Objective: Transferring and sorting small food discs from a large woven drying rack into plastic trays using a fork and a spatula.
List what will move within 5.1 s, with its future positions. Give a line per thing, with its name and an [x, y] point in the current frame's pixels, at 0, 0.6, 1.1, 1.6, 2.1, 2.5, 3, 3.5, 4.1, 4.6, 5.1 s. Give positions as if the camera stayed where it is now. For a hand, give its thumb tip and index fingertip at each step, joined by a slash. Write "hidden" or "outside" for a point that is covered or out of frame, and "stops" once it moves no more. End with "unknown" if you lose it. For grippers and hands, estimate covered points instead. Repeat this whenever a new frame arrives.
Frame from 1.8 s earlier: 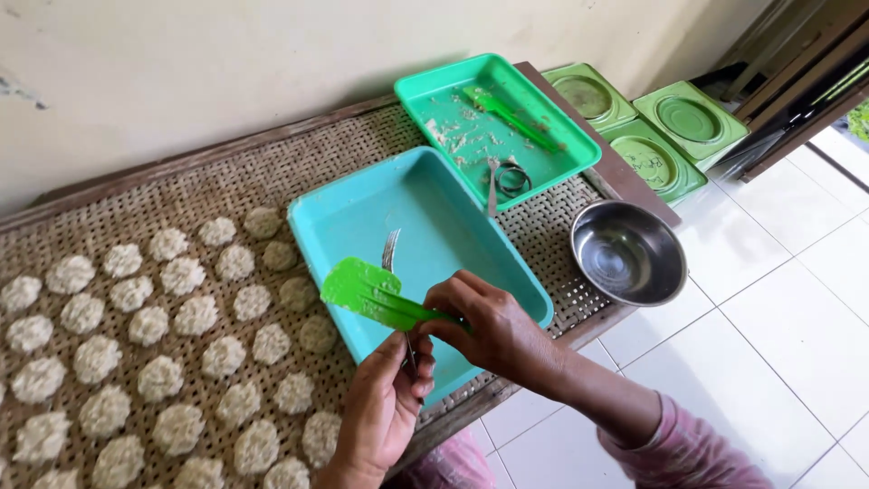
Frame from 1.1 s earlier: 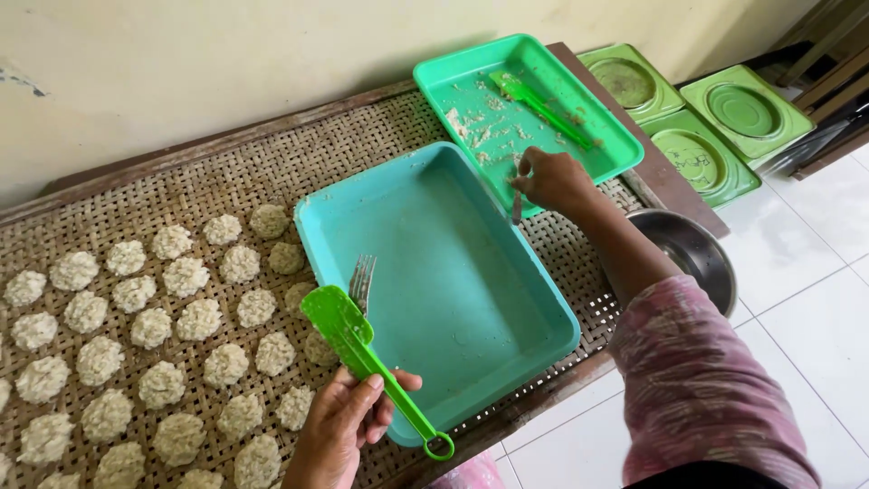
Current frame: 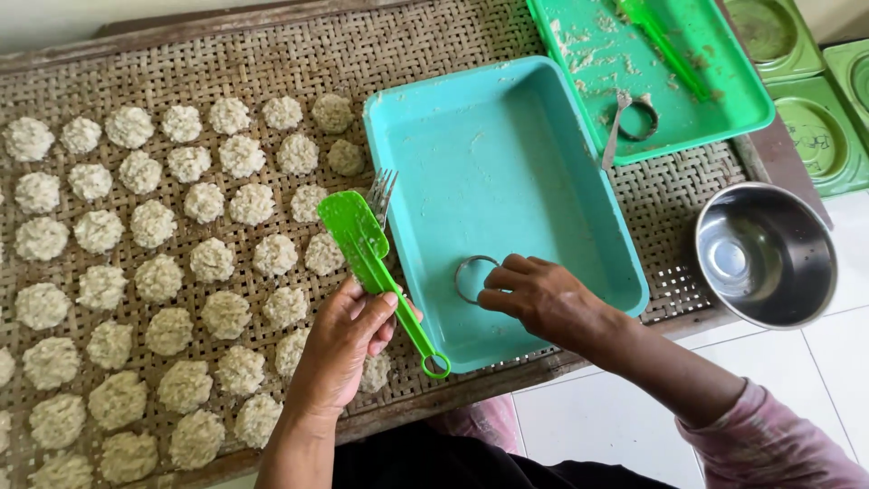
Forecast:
green plastic spatula: [379, 276] [407, 252] [413, 240] [394, 248] [389, 253] [380, 255] [361, 264] [359, 279] [384, 274] [505, 197] [547, 153]
metal fork: [379, 211] [411, 187] [420, 177] [396, 182] [392, 189] [383, 190] [363, 196] [366, 211] [397, 206] [528, 133] hidden
metal ring mold: [478, 280] [495, 245] stops
metal ring mold: [635, 120] [635, 120] [631, 110] [629, 104] [627, 100] [624, 102] [642, 75] [438, 195] [446, 193] stops
metal fork with patterned handle: [614, 132] [614, 132] [614, 132] [622, 134] [631, 136] [637, 137] [634, 61] [429, 190] [505, 216] [573, 234] [592, 238]
left hand: [392, 303]/[396, 292] [418, 287]/[421, 273] [423, 273]/[425, 259] [405, 281]/[410, 267] [400, 287]/[405, 270] [392, 285]/[396, 264] [374, 294]/[380, 271] [377, 310]/[381, 288] [402, 299]/[408, 287] [508, 211]/[519, 218] [558, 172]/[543, 167]
right hand: [506, 299]/[493, 303] [615, 105]/[631, 101] [598, 113]/[623, 75] [616, 109]/[628, 80] [627, 111]/[638, 81] [613, 127]/[644, 82] [642, 101]/[667, 27] [452, 220]/[452, 187] [512, 228]/[513, 219] [571, 246]/[582, 241] [685, 81]/[691, 57]

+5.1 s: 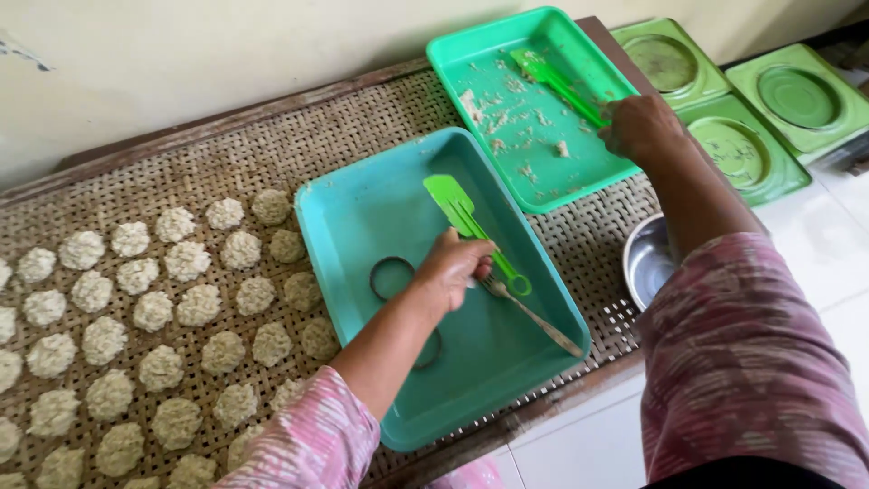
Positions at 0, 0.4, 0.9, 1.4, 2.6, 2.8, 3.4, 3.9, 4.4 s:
green spatula with dough residue: [561, 88] [551, 80] [563, 88] [602, 77] [669, 47] [679, 13] [313, 187] [190, 368] [214, 278]
green plastic tray: [540, 106] [540, 106] [540, 106] [540, 106] [569, 95] [539, 97] [155, 292] [72, 313] outside
left hand: [491, 245]/[479, 240] [501, 232]/[506, 238] [503, 247]/[479, 238] [506, 246]/[471, 207] [507, 221]/[434, 200] [402, 193]/[393, 188] outside/[98, 341] outside/[47, 402] [95, 400]/[101, 366]
right hand: [606, 138]/[608, 115] [594, 119]/[591, 107] [591, 133]/[606, 100] [636, 97]/[659, 110] [714, 107]/[717, 84] [722, 97]/[730, 77] [449, 222]/[399, 189] [277, 359]/[266, 344] [270, 315]/[288, 271]

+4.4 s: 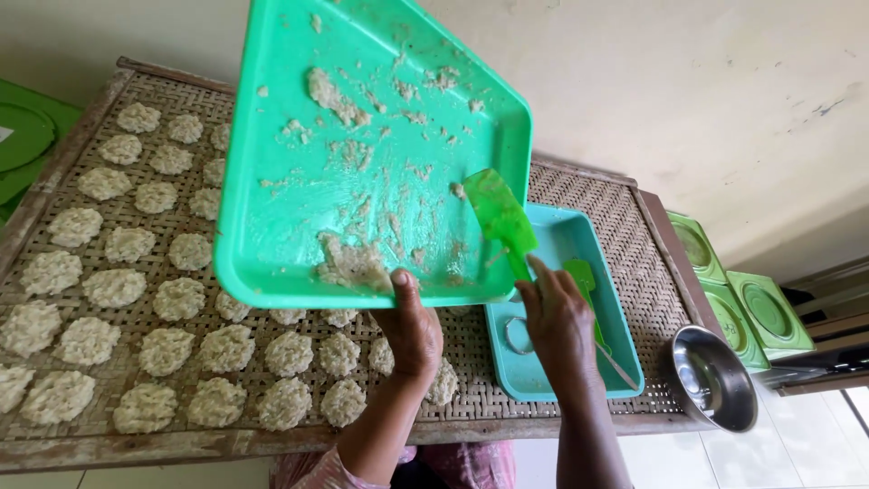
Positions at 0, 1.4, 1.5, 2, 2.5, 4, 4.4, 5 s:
green spatula with dough residue: [512, 238] [595, 199] [591, 188] [546, 242] [604, 212] [654, 223] [553, 320] [599, 322]
green plastic tray: [373, 156] [465, 172] [462, 170] [509, 214] [532, 256] [578, 278] [575, 266] [406, 180]
left hand: [401, 270]/[361, 250] [459, 287]/[453, 326] [455, 287]/[448, 328] [450, 265]/[434, 300] [471, 257]/[442, 220] [507, 239]/[508, 237] [505, 229]/[500, 245] [373, 165]/[326, 124]
right hand: [521, 279]/[534, 259] [585, 237]/[589, 221] [583, 229]/[585, 213] [564, 270]/[557, 258] [605, 247]/[610, 238] [694, 236]/[685, 230] [583, 322]/[561, 307] [628, 348]/[624, 338]

